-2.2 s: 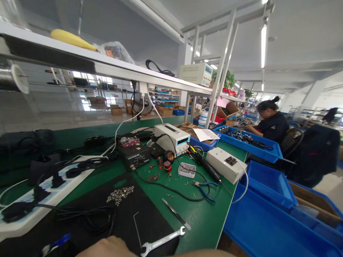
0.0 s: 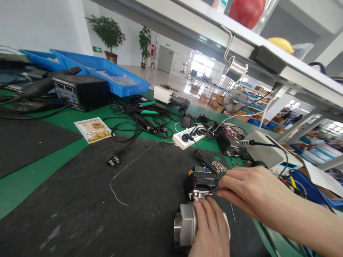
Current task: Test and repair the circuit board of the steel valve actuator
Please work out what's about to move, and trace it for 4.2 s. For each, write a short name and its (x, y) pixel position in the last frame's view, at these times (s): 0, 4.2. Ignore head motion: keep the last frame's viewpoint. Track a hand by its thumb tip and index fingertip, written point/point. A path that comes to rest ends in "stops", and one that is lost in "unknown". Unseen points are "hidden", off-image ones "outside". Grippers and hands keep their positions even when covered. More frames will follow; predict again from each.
silver open-end wrench: (221, 189) (208, 203)
right hand: (221, 192)/(230, 196) (216, 198)/(222, 206)

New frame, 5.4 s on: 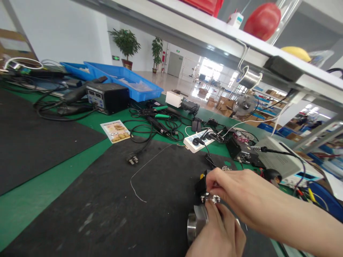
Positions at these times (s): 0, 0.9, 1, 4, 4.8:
steel valve actuator with circuit board: (205, 202) (212, 200) (210, 200) (201, 207) (198, 218)
silver open-end wrench: hidden (232, 190) (221, 192) hidden hidden
left hand: (236, 231)/(233, 221) (237, 228)/(229, 211) (238, 230)/(231, 212) (229, 230)/(233, 214) (231, 237)/(232, 219)
right hand: (224, 196)/(215, 195) (238, 191)/(230, 190) (234, 195)/(225, 196) (219, 193)/(208, 188) (205, 191)/(191, 189)

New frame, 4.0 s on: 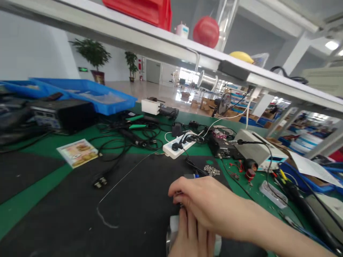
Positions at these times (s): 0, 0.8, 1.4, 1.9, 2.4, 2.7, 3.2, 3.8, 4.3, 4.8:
steel valve actuator with circuit board: (180, 218) (178, 230) (179, 225) (189, 207) (192, 203) (190, 202) (190, 203) (191, 203) stops
silver open-end wrench: hidden hidden hidden hidden (203, 190) (215, 187) (213, 197) (207, 200) (212, 200) (230, 197)
left hand: (208, 234)/(211, 216) (210, 241)/(211, 221) (212, 237)/(212, 220) (214, 224)/(205, 216) (208, 224)/(209, 216) stops
right hand: (186, 200)/(175, 198) (173, 202)/(157, 204) (177, 208)/(176, 213) (189, 189)/(190, 194) (204, 191)/(199, 192) (225, 183)/(221, 181) (219, 198)/(220, 197) (216, 203)/(217, 208) (216, 202)/(222, 209) (234, 203)/(234, 205)

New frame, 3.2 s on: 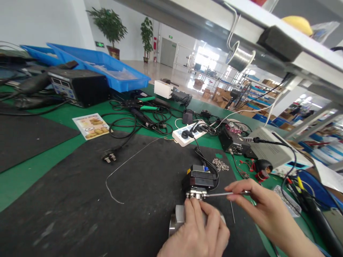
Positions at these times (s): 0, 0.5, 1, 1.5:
silver open-end wrench: (224, 194) (215, 195) (221, 197) (242, 198)
right hand: (232, 197)/(233, 196) (225, 200)/(225, 206) (226, 200)/(231, 208) (246, 205)/(245, 207)

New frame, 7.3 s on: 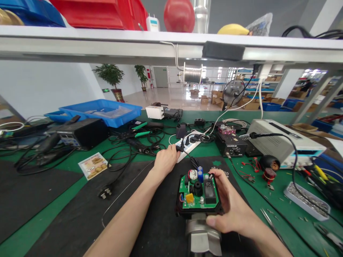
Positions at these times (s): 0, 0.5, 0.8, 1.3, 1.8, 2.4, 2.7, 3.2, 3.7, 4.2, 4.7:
steel valve actuator with circuit board: (199, 213) (201, 213) (201, 213) (200, 216) (199, 214) (203, 217) (206, 224) (197, 232) stops
left hand: (180, 153)/(174, 150) (180, 153)/(174, 150) (178, 149)/(175, 147) (178, 150)/(173, 145) (177, 151)/(175, 147) (192, 158)/(192, 145) (206, 245)/(203, 178) (210, 251)/(204, 183) outside/(204, 184) (200, 249)/(202, 182) (200, 254)/(202, 182)
right hand: (207, 225)/(209, 177) (207, 223)/(209, 176) (207, 224)/(208, 176) (206, 223)/(208, 176) (205, 223)/(207, 177) (213, 227)/(211, 178) (221, 240)/(212, 182) (217, 220)/(208, 198) (207, 227)/(203, 216) (205, 222)/(204, 223) (215, 210)/(216, 204)

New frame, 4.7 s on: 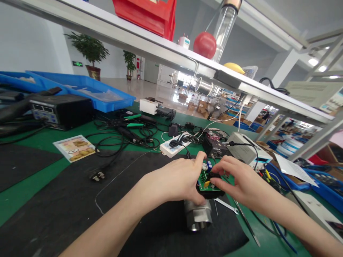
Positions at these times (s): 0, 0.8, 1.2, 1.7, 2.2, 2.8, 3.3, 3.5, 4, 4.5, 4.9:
left hand: (205, 206)/(206, 164) (203, 207)/(204, 168) (203, 205)/(204, 169) (203, 206)/(203, 171) (203, 206)/(203, 170) (203, 206)/(202, 170) (202, 207)/(201, 170) (201, 207)/(201, 169) (203, 206)/(202, 170) (204, 197)/(202, 163) (203, 199)/(202, 164)
right hand: (215, 180)/(215, 178) (214, 184)/(216, 186) (215, 182)/(216, 184) (214, 181)/(218, 182) (214, 181)/(215, 181) (214, 182)/(214, 183) (210, 178)/(210, 180) (209, 177)/(210, 180) (209, 179)/(214, 179) (211, 176)/(213, 179) (211, 179)/(211, 180)

